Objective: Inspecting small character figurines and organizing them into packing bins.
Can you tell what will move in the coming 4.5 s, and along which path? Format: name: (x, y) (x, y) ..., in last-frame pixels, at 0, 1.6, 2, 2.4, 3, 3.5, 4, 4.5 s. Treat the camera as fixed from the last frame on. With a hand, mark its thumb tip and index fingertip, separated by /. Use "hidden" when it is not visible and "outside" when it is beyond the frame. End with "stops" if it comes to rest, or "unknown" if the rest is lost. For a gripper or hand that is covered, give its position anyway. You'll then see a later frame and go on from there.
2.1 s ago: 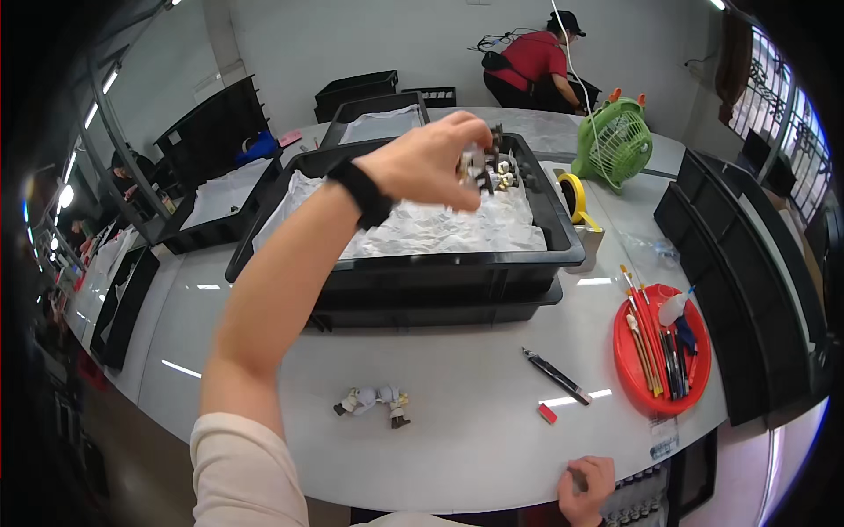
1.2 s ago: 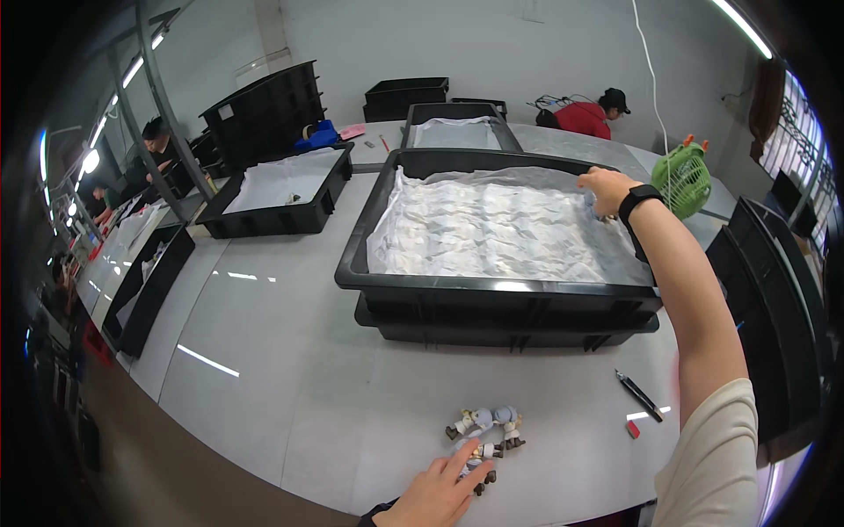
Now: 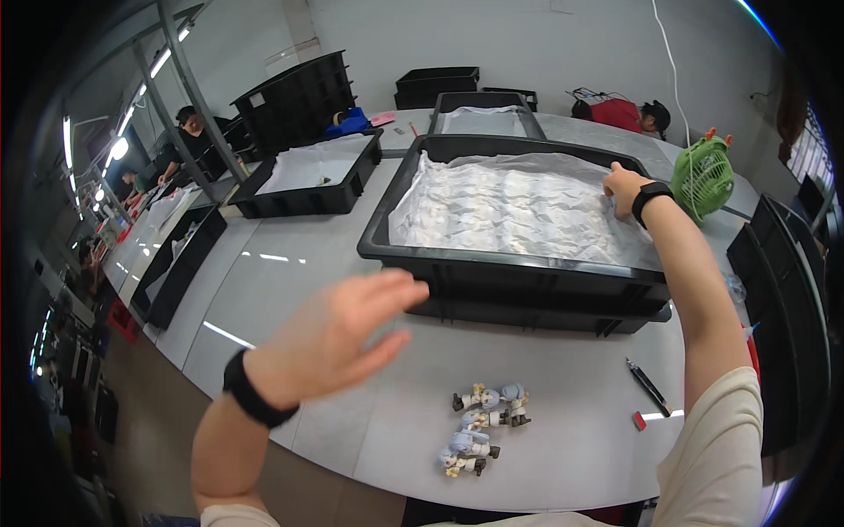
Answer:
blue-haired figurine: (553, 419) (553, 419) (553, 419) (553, 419) (553, 419) (553, 419) (553, 419) (570, 416)
crumpled white tissue sheet: (514, 211) (568, 174) (582, 175) (625, 248) hidden hidden hidden hidden
left hand: (398, 338)/(421, 290) (611, 213)/(598, 211) (642, 433)/(636, 441) (606, 478)/(628, 474) (527, 477)/(536, 468) (519, 494)/(522, 488) (465, 504)/(471, 490) outside/(497, 518)
right hand: (625, 216)/(614, 196) (564, 339)/(662, 258) (606, 276)/(626, 249) (745, 271)/(754, 228) unknown

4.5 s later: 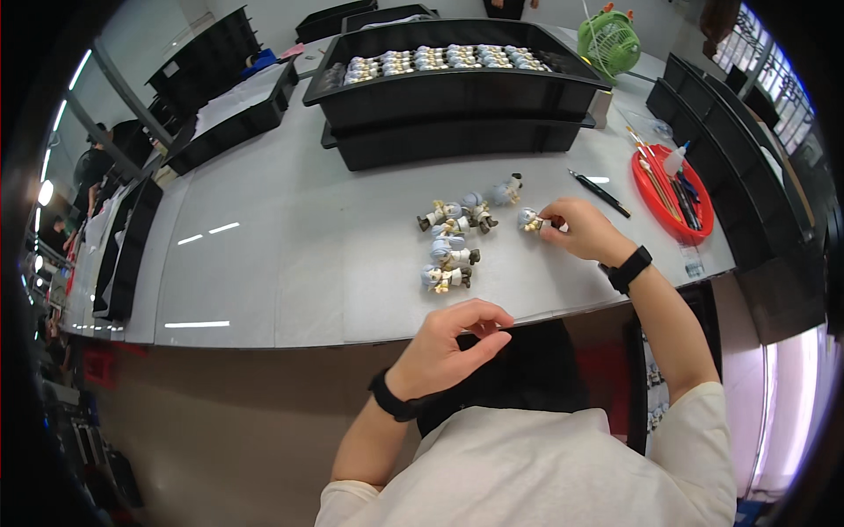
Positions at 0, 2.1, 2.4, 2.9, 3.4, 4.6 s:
blue-haired figurine: (538, 223) (684, 405) stops
left hand: (502, 338)/(509, 320) (537, 269)/(542, 256) (536, 271)/(541, 258) (537, 271)/(542, 261) (536, 272)/(543, 263) (548, 286)/(556, 279)
right hand: (554, 232)/(544, 218) (680, 408)/(687, 403) (680, 410)/(688, 403) (688, 413)/(692, 403) (644, 433)/(643, 421) (663, 450)/(672, 451)

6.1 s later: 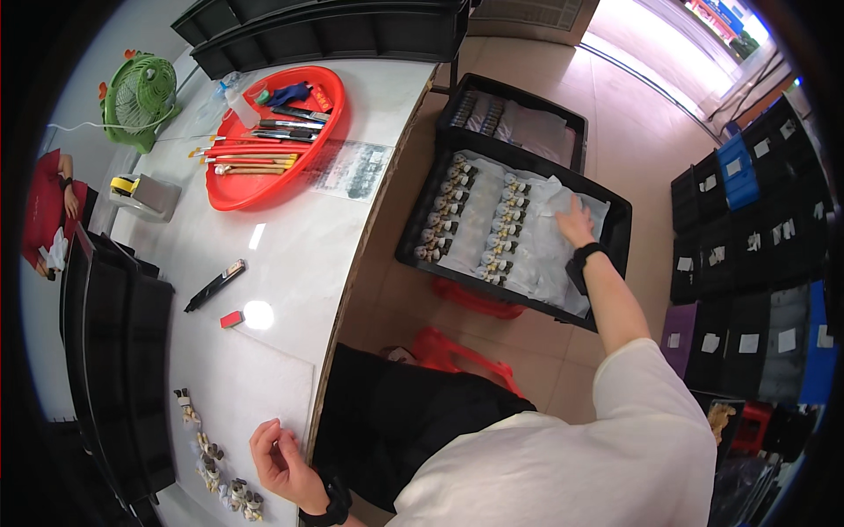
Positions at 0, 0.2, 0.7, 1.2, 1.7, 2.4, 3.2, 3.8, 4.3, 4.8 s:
blue-haired figurine: (249, 503) (249, 503) (249, 503) (259, 500) (260, 475) (244, 454) (240, 454) (241, 454) (240, 453) (247, 463)
white tissue liner sheet: (550, 244) (531, 238) (407, 467) stops
left hand: (279, 437)/(277, 426) (277, 440)/(274, 431) (305, 453)/(294, 445) (273, 511)/(247, 507) (265, 490)/(243, 478) (240, 476)/(228, 455) (252, 472)/(224, 453) stops
right hand: (556, 214)/(574, 195) (546, 239)/(564, 222) (456, 207)/(451, 192) (279, 499)/(260, 499) (274, 475)/(255, 467) (256, 459)/(238, 446) (251, 452)/(237, 448) (253, 453)/(233, 439) (258, 456)/(231, 431) (271, 461)/(230, 449)

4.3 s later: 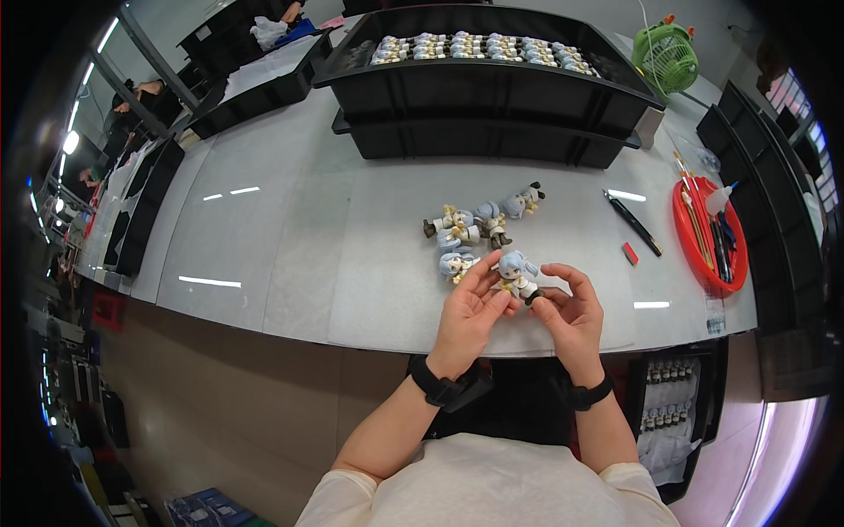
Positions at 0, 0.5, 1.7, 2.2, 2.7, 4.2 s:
blue-haired figurine: (518, 277) (514, 287) (610, 494) hidden hidden hidden
blue-haired figurine: (458, 266) (458, 266) (458, 266) (458, 266) (458, 266) (503, 291)
left hand: (508, 295)/(500, 253) (508, 295)/(507, 259) (481, 302)/(497, 282) (493, 320)/(509, 299) (424, 288)/(428, 258) (484, 281)/(493, 267)
right hand: (538, 304)/(550, 269) (531, 317)/(548, 276) (606, 503)/(616, 494) (625, 487)/(634, 478) (634, 447)/(645, 441) (521, 310)/(517, 295)

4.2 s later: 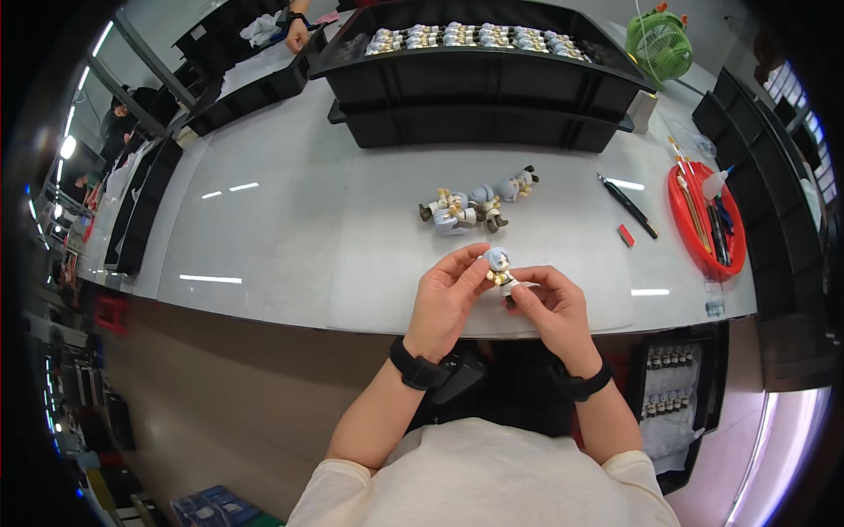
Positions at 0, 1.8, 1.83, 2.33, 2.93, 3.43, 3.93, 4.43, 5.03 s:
blue-haired figurine: (500, 273) (508, 276) (508, 277) (518, 314) (621, 473) hidden hidden hidden hidden
blue-haired figurine: (488, 207) (488, 207) (488, 207) (488, 207) (488, 207) (488, 207) (488, 207) (511, 205) (427, 81)
left hand: (480, 262)/(489, 249) (487, 278)/(489, 245) (485, 279)/(488, 245) (470, 296)/(486, 267) (460, 275)/(470, 254) (498, 311)/(509, 298) (510, 279)/(520, 269) (486, 283)/(489, 252) (414, 71)/(430, 58)
right hand: (517, 291)/(514, 276) (520, 308)/(541, 291) (521, 308)/(541, 288) (559, 340)/(555, 308) (617, 478)/(627, 470) (657, 449)/(663, 444) (531, 244)/(524, 215) (518, 234)/(530, 214) (638, 96)/(635, 89)

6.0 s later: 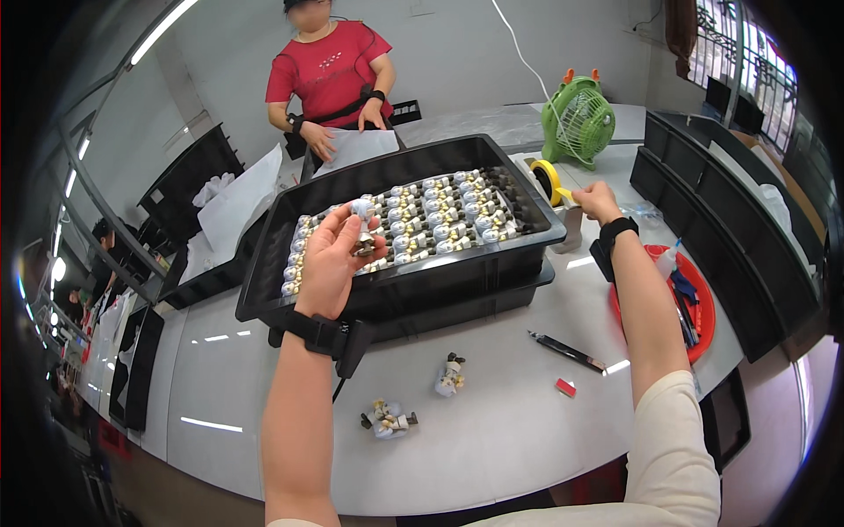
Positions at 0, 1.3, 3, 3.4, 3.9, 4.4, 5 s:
blue-haired figurine: (363, 225) (359, 221) (182, 348) (182, 370) hidden hidden hidden
piece of yellow tape: (567, 195) (372, 195) (176, 340) (179, 367) hidden hidden hidden
left hand: (355, 214)/(366, 206) (347, 215)/(365, 200) (179, 351)/(184, 347) (179, 368)/(183, 366) (100, 250)/(107, 249) (170, 381)/(174, 377) (192, 455)/(197, 452)
right hand: (573, 194)/(579, 205) (377, 183)/(398, 165) (492, 234)/(494, 235) (506, 249)/(520, 242) (564, 260)/(571, 262) (530, 251)/(547, 250) (534, 223)/(536, 226)

